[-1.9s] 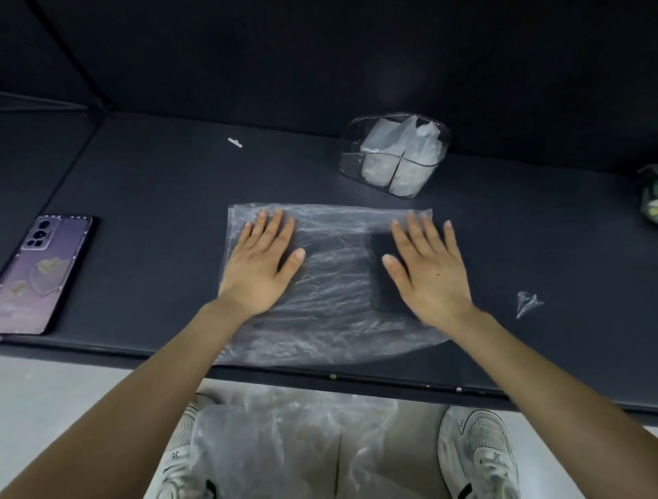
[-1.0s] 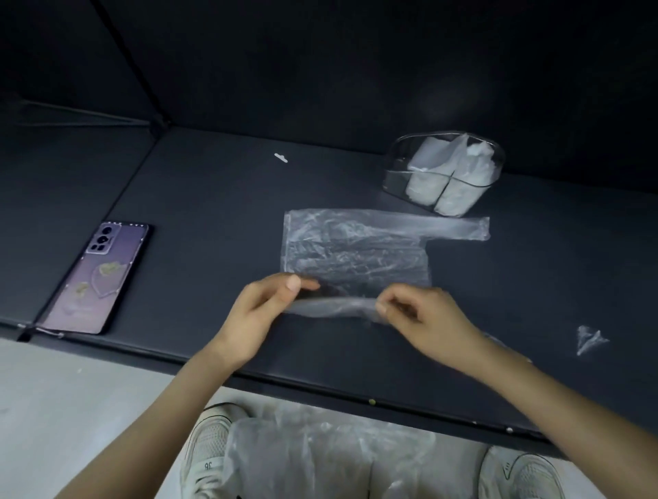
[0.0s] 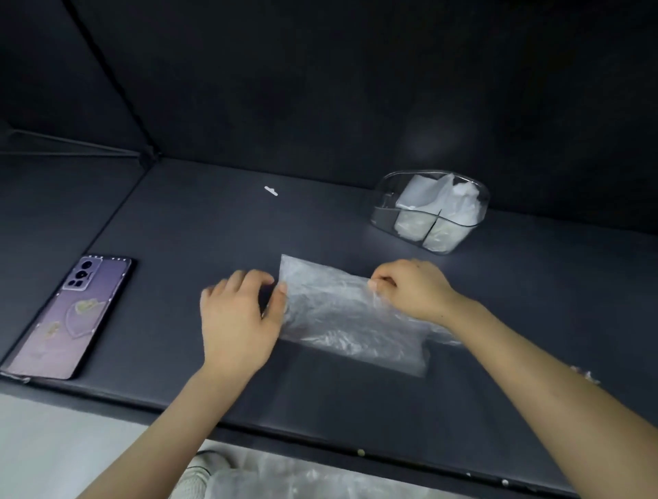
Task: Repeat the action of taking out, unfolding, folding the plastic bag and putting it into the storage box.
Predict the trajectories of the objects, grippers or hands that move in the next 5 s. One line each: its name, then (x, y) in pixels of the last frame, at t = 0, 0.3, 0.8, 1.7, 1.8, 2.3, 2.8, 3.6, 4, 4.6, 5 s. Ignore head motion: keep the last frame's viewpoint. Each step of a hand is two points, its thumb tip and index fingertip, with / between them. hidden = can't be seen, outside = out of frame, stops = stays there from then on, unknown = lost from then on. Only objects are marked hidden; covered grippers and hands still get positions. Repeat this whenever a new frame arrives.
translucent plastic bag: (355, 314) (361, 317) (364, 312) (371, 314) (374, 312) (386, 330) (389, 326) (393, 330) (389, 330) (399, 336) (405, 345)
left hand: (281, 283)/(271, 289) (326, 297)/(317, 269) (334, 302)/(320, 262) (335, 305)/(321, 259) (336, 305)/(316, 254) (324, 317)/(323, 312) (315, 295)/(309, 278) (363, 328)/(348, 285) (369, 331)/(351, 284) (369, 316)/(357, 274) (406, 360)/(410, 336)
right hand: (373, 273)/(368, 280) (373, 273)/(370, 282) (356, 308)/(364, 283) (382, 363)/(389, 331) (386, 350)/(390, 346) (416, 319)/(413, 329) (412, 309)/(406, 321) (416, 342)/(414, 312) (389, 324)/(388, 293) (435, 353)/(450, 359) (429, 339)/(437, 358)

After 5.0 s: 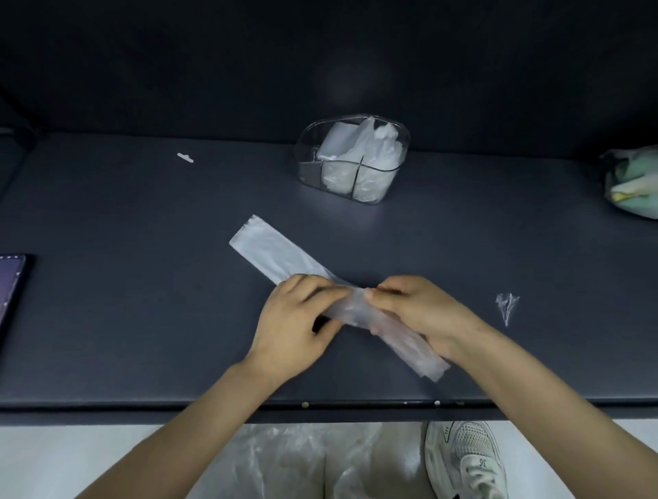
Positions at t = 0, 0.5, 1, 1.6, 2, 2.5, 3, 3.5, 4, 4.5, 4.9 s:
translucent plastic bag: (339, 298) (303, 236) (299, 281) (304, 306) (301, 309) (301, 315) (302, 316) (300, 308) (301, 293) (310, 281) (313, 269)
left hand: (341, 312)/(345, 288) (327, 278)/(323, 268) (267, 241)/(254, 226) (296, 299)/(295, 271) (300, 314)/(291, 279) (288, 309)/(289, 276) (289, 315)/(288, 280) (280, 290)/(276, 259) (295, 272)/(297, 275) (296, 283)/(299, 266) (274, 244)/(302, 256)
right hand: (361, 289)/(368, 306) (333, 257)/(329, 266) (321, 291)/(329, 301) (316, 300)/(329, 302) (320, 301)/(319, 278) (319, 322)/(314, 288) (359, 309)/(362, 284) (338, 301)/(344, 302) (323, 266)/(330, 249) (318, 279)/(314, 266) (330, 259)/(325, 254)

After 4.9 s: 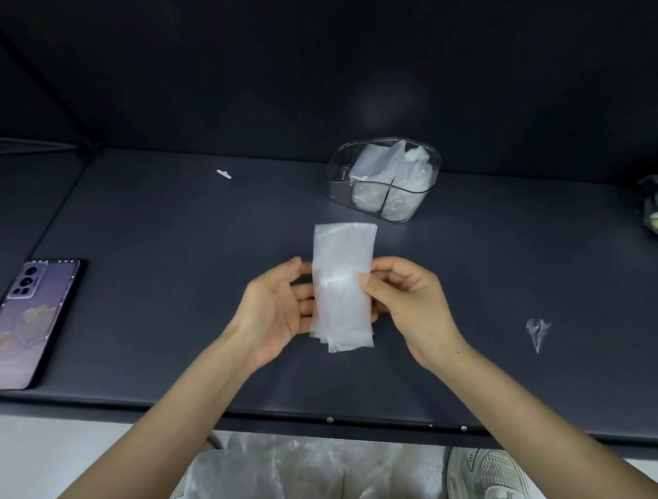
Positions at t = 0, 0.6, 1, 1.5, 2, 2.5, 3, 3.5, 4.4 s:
translucent plastic bag: (343, 286) (348, 285) (404, 222) (436, 172) (448, 190) (362, 222) (323, 267) (312, 277) (321, 250)
clear plastic storage box: (385, 179) (385, 179) (385, 179) (383, 178) (388, 213) (379, 255) (382, 258) (381, 256) (365, 252)
left hand: (308, 260)/(333, 273) (339, 290)/(337, 250) (346, 210)/(337, 192) (358, 199)/(340, 140) (365, 248)/(350, 184) (364, 304)/(321, 203) (370, 317)/(319, 226) (366, 312)/(320, 237) (351, 308)/(314, 223)
right hand: (360, 277)/(356, 273) (356, 273)/(355, 263) (406, 222)/(410, 211) (440, 180)/(443, 173) (452, 197)/(454, 189) (372, 220)/(385, 197) (347, 242)/(344, 225) (323, 259)/(328, 258) (368, 253)/(359, 224)

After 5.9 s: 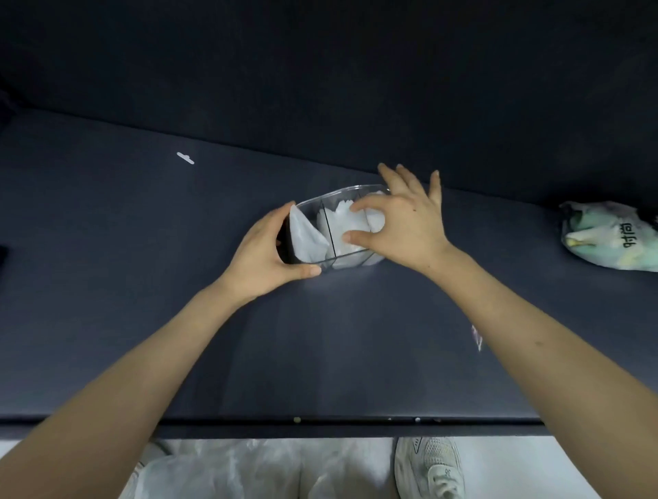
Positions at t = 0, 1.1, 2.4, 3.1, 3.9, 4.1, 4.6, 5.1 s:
clear plastic storage box: (339, 228) (374, 180) stops
translucent plastic bag: hidden outside (261, 256) (295, 300) (262, 304) (253, 284) (234, 298) (259, 315)
left hand: (318, 270)/(294, 203) (262, 410)/(255, 385) (223, 223)/(229, 222) (107, 213)/(123, 215) (211, 189)/(205, 199) (177, 180)/(169, 189) (118, 186)/(124, 200) (154, 198)/(157, 213)
right hand: (344, 235)/(350, 209) outside (333, 216)/(322, 213) (374, 207)/(365, 210) (315, 340)/(322, 262) (300, 340)/(303, 283) (345, 308)/(345, 309) (385, 281)/(387, 261)

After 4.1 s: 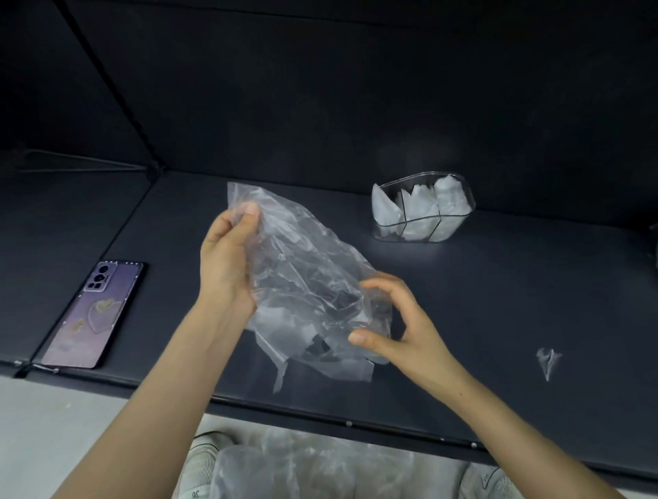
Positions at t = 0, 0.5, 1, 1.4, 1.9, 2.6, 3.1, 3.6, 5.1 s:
translucent plastic bag: (311, 283) (297, 296) (316, 316) (338, 320) (334, 303) (331, 298) (337, 327) (338, 326) (346, 327)
left hand: (261, 209)/(256, 216) (223, 215)/(226, 225) (244, 225)/(245, 237) (241, 249)/(242, 266) (271, 315)/(277, 324) (250, 343)/(244, 327) (259, 323)/(243, 306) (314, 342)/(300, 303) (280, 348)/(304, 353)
right hand: (348, 334)/(352, 290) (389, 314)/(390, 317) (429, 295)/(432, 278) (393, 354)/(389, 332) (386, 366)/(398, 364) (439, 351)/(440, 323) (434, 320)/(431, 297) (354, 358)/(360, 324) (367, 369)/(367, 379)

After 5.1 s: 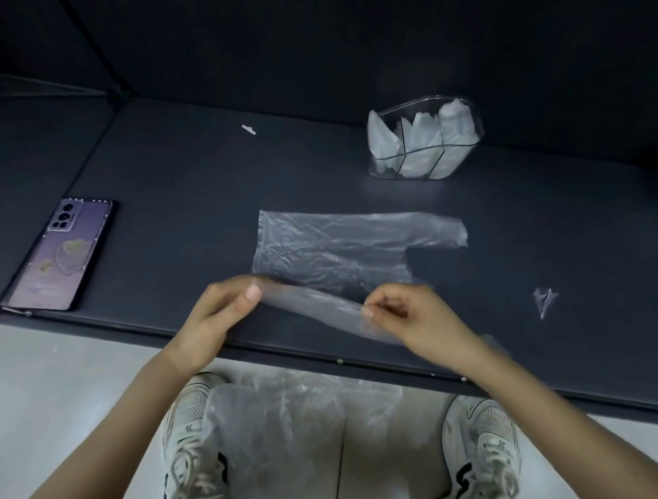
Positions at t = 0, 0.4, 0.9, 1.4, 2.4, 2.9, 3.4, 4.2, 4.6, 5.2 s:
translucent plastic bag: (337, 265) (351, 266) (347, 263) (351, 265) (352, 260) (357, 277) (362, 272) (359, 275) (369, 276) (369, 277)
left hand: (264, 284)/(293, 292) (271, 244)/(267, 270) (256, 235)/(254, 241) (316, 264)/(304, 225) (322, 269)/(302, 214) (284, 261)/(284, 270) (276, 240)/(263, 239) (342, 279)/(330, 240) stops
right hand: (359, 308)/(359, 318) (363, 227)/(359, 245) (364, 235)/(364, 241) (367, 235)/(365, 237) (370, 291)/(371, 292) (387, 264)/(380, 271) (386, 249)/(389, 258) (355, 278)/(354, 253) (419, 259)/(427, 239) (400, 276)/(411, 270)

